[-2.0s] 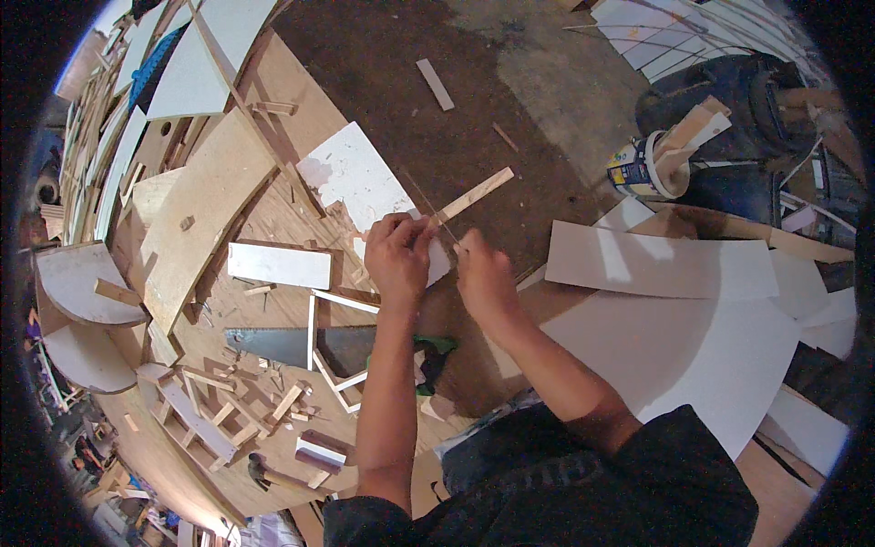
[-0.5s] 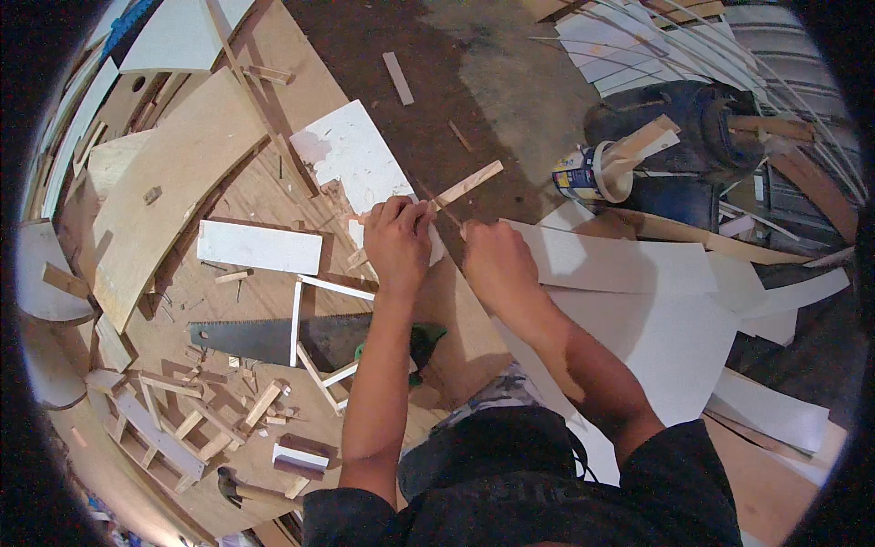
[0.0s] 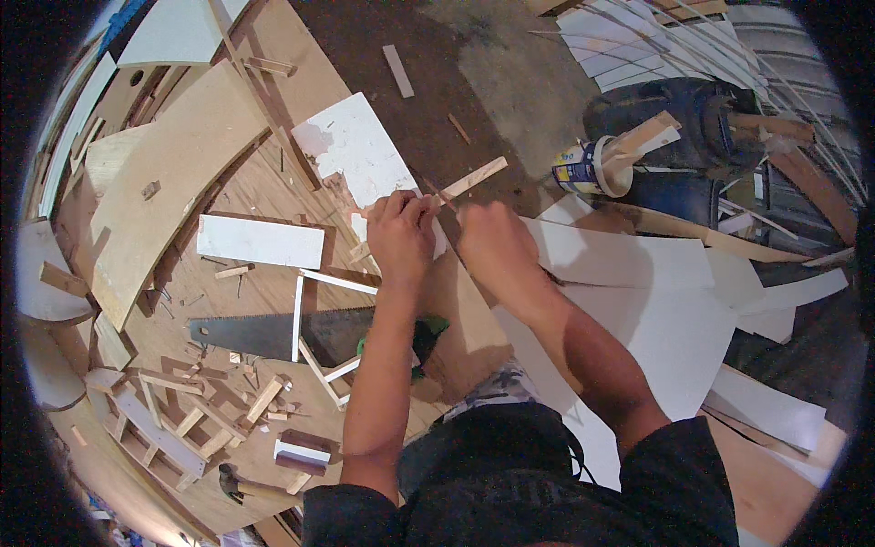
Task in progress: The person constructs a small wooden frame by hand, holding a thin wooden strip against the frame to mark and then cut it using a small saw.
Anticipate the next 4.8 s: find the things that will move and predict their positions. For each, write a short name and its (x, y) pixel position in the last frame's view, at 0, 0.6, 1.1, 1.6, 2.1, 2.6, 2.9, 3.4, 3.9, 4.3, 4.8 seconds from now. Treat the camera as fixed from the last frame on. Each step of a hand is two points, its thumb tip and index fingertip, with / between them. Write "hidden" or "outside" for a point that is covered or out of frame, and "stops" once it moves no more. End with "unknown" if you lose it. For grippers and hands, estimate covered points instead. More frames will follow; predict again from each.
thin hacksaw blade: (450, 205) (453, 208) (460, 204) (459, 212) (451, 208) (455, 208) (447, 205) (429, 193) (420, 175) (426, 187) (415, 169)
right hand: (469, 225)/(471, 223) (473, 230)/(475, 231) (481, 230)/(481, 227) (484, 236)/(487, 236) (473, 232)/(475, 231) (484, 241)/(482, 239) (472, 241)/(471, 244) (455, 233)/(453, 228) (449, 222)/(446, 219) (451, 228)/(448, 223) (442, 219)/(439, 208)

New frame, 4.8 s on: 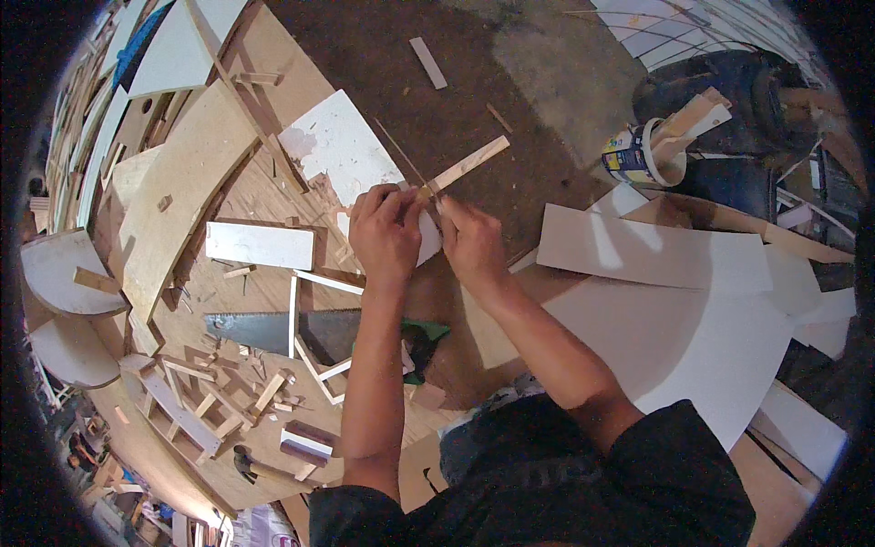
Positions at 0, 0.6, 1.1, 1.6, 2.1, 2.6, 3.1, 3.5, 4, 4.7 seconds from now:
thin hacksaw blade: (412, 165) (412, 167) (408, 162) (424, 179) (446, 200) (443, 199) (442, 192) (444, 198) (433, 191) (439, 197)
right hand: (445, 217)/(441, 205) (444, 213)/(442, 198) (443, 215)/(439, 204) (451, 219)/(448, 211) (465, 231)/(463, 229) (459, 225)/(461, 228) (458, 214)/(467, 218) (459, 217)/(468, 221) (449, 207)/(457, 207) (458, 214)/(463, 214)

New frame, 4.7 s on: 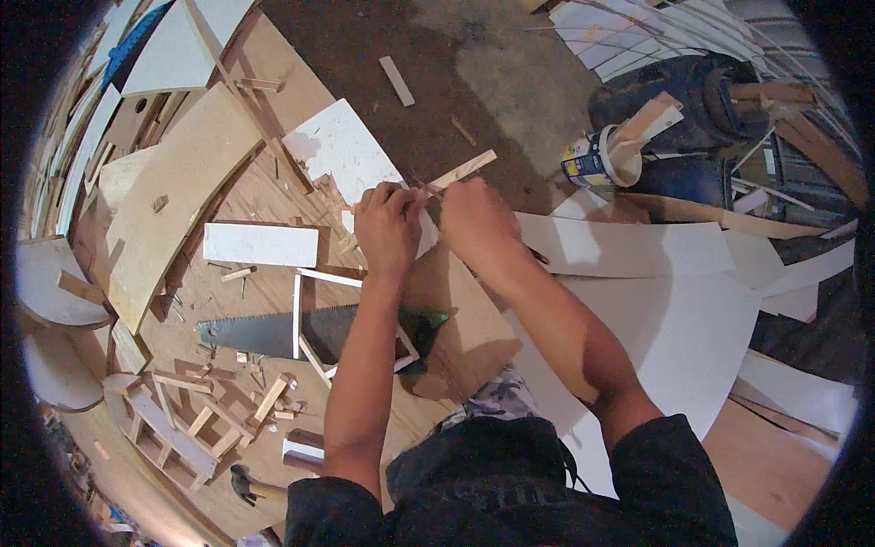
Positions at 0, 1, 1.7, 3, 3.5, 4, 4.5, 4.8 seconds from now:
thin hacksaw blade: (435, 193) (442, 202) (442, 205) (438, 209) (444, 214) (440, 205) (445, 214) (446, 215)
thin wooden strip: (446, 179) (446, 181) (443, 182) (444, 188) (454, 197) (451, 190) stops
left hand: (420, 197)/(413, 196) (417, 203)/(412, 198) (417, 200)/(411, 198) (418, 215)/(409, 206) (429, 216)/(419, 211) (428, 210)/(418, 209) stops
right hand: (454, 207)/(456, 209) (457, 214)/(464, 219) (458, 220)/(463, 222) (471, 240)/(448, 213) (459, 241)/(444, 212) (461, 229)/(444, 206) (461, 232)/(445, 210) (466, 236)/(451, 213)

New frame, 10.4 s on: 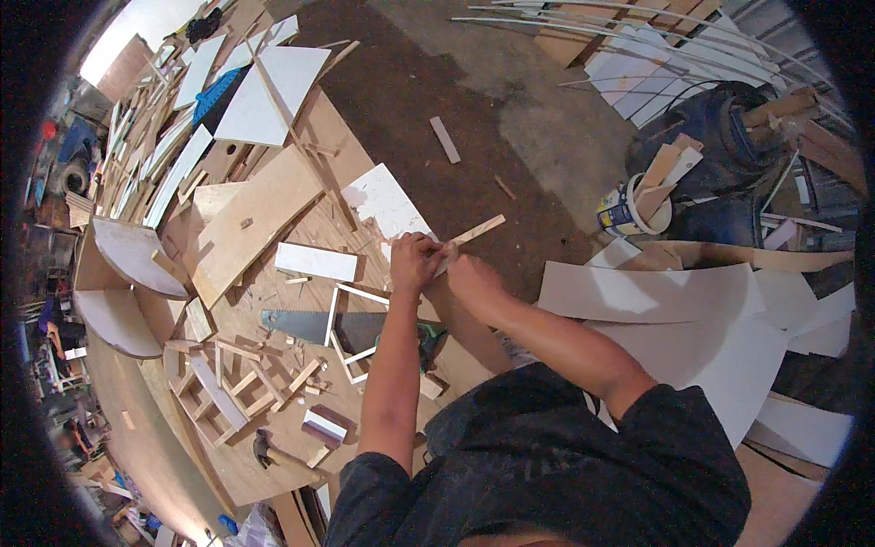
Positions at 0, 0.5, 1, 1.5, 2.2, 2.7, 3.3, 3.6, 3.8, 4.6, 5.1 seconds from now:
thin hacksaw blade: (450, 250) (448, 250) (451, 240) (450, 253) (459, 251) (439, 236) (439, 239) (442, 237) (449, 246) (441, 232) (454, 252)
thin wooden strip: (465, 237) (464, 239) (471, 234) (462, 241) (474, 244) (463, 237) (457, 236) (461, 234) (459, 233) (455, 221) (460, 219)
right hand: (456, 265)/(458, 249) (458, 267)/(460, 247) (461, 263)/(458, 239) (465, 278)/(460, 249) (471, 281)/(465, 250) (472, 286)/(452, 249) (470, 281)/(452, 247) (470, 281)/(455, 248) (472, 284)/(458, 252) (458, 263)/(449, 233) (464, 263)/(463, 254)

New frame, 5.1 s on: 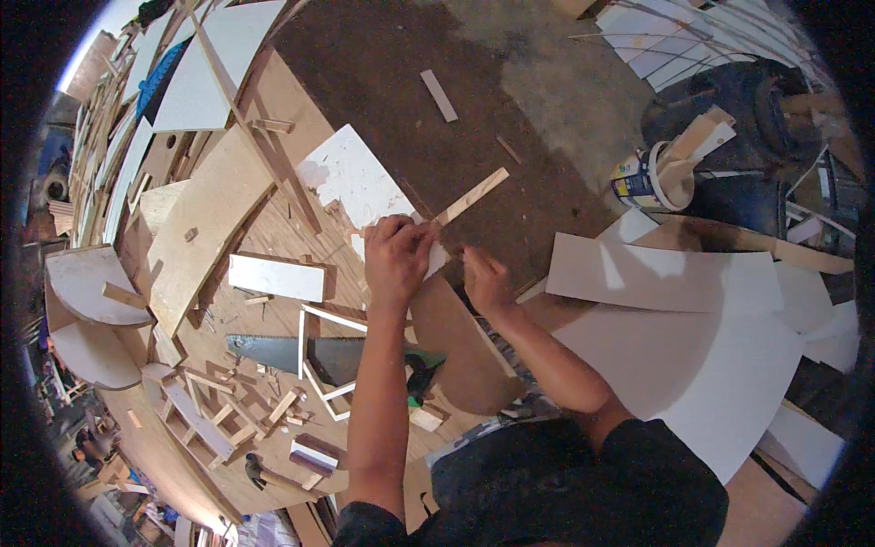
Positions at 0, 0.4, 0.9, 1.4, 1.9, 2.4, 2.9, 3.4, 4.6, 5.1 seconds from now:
thin hacksaw blade: (448, 248) (443, 233) (427, 214) (429, 214) (427, 212) (432, 220) (423, 212) (441, 223) (453, 227) (455, 229)
right hand: (462, 261)/(460, 250) (461, 257)/(458, 246) (458, 254)/(456, 251) (459, 256)/(456, 248) (458, 257)/(457, 250) (460, 261)/(458, 255) (457, 258)/(456, 258) (467, 263)/(464, 263) (476, 271)/(472, 270) (478, 273)/(474, 268)

